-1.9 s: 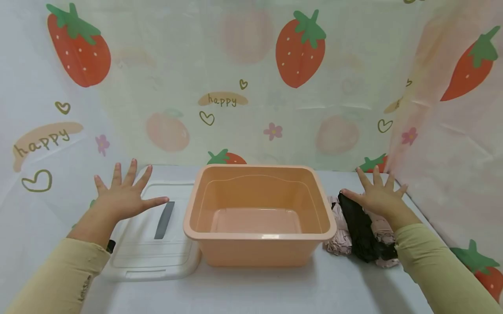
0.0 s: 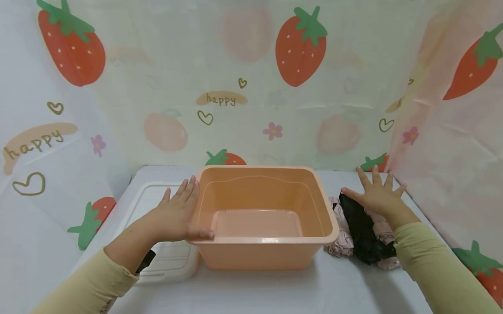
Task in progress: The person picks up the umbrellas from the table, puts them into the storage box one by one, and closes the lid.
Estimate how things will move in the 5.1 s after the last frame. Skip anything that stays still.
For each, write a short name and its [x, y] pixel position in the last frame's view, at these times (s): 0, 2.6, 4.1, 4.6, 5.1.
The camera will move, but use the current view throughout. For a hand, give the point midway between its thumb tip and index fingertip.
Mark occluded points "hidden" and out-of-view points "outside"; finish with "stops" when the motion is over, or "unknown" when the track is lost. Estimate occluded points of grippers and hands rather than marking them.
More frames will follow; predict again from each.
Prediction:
black folded umbrella: hidden [409, 225] [407, 225] [406, 211] [406, 197]

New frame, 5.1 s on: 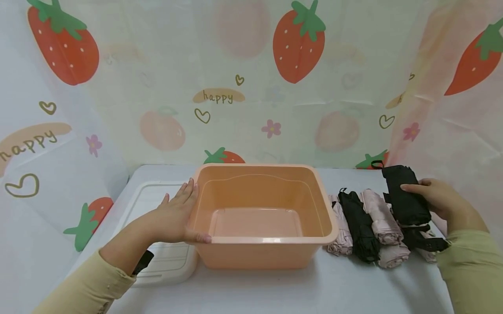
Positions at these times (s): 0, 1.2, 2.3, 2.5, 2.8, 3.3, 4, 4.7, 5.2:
black folded umbrella: [406, 195] [328, 154] [258, 184] [251, 192] [243, 199] [234, 206] [227, 213] [219, 220] [219, 220]
right hand: [391, 184] [318, 146] [251, 177] [244, 183] [236, 190] [225, 196] [221, 202] [221, 180] [224, 174]

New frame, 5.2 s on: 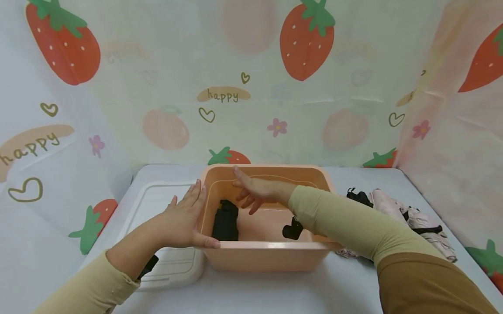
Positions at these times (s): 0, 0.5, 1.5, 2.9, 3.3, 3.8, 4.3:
right hand: [230, 176] [238, 158] [278, 131] [393, 149] [395, 171] [386, 190] [376, 202]

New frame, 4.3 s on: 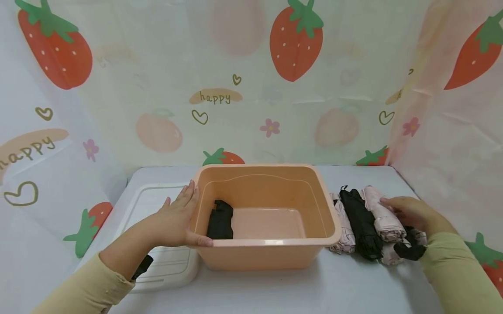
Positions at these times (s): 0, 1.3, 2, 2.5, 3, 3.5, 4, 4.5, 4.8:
plain pink folded umbrella: [384, 215] [381, 216] [382, 211] [388, 193] [387, 171] [355, 149] [307, 153] [268, 172] [255, 190]
right hand: [368, 199] [364, 208] [368, 204] [377, 185] [374, 165] [343, 144] [298, 150] [264, 168] [250, 184]

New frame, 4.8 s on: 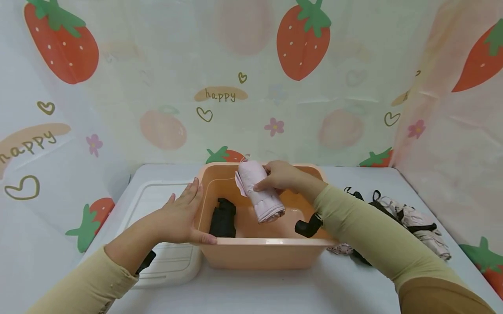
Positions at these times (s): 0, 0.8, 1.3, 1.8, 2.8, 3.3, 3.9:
plain pink folded umbrella: [260, 191] [253, 210] [253, 216] [261, 223] stops
right hand: [254, 184] [248, 203] [247, 209] [238, 192] [257, 168] [280, 156] [326, 145]

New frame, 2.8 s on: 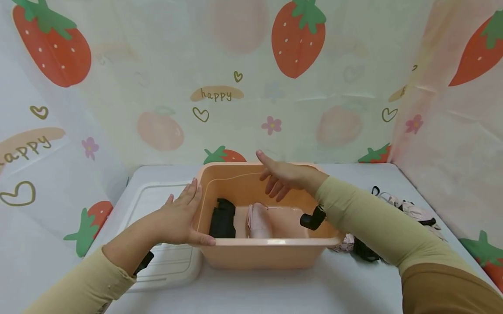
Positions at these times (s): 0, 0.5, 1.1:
right hand: [254, 168] [277, 156] [323, 143]

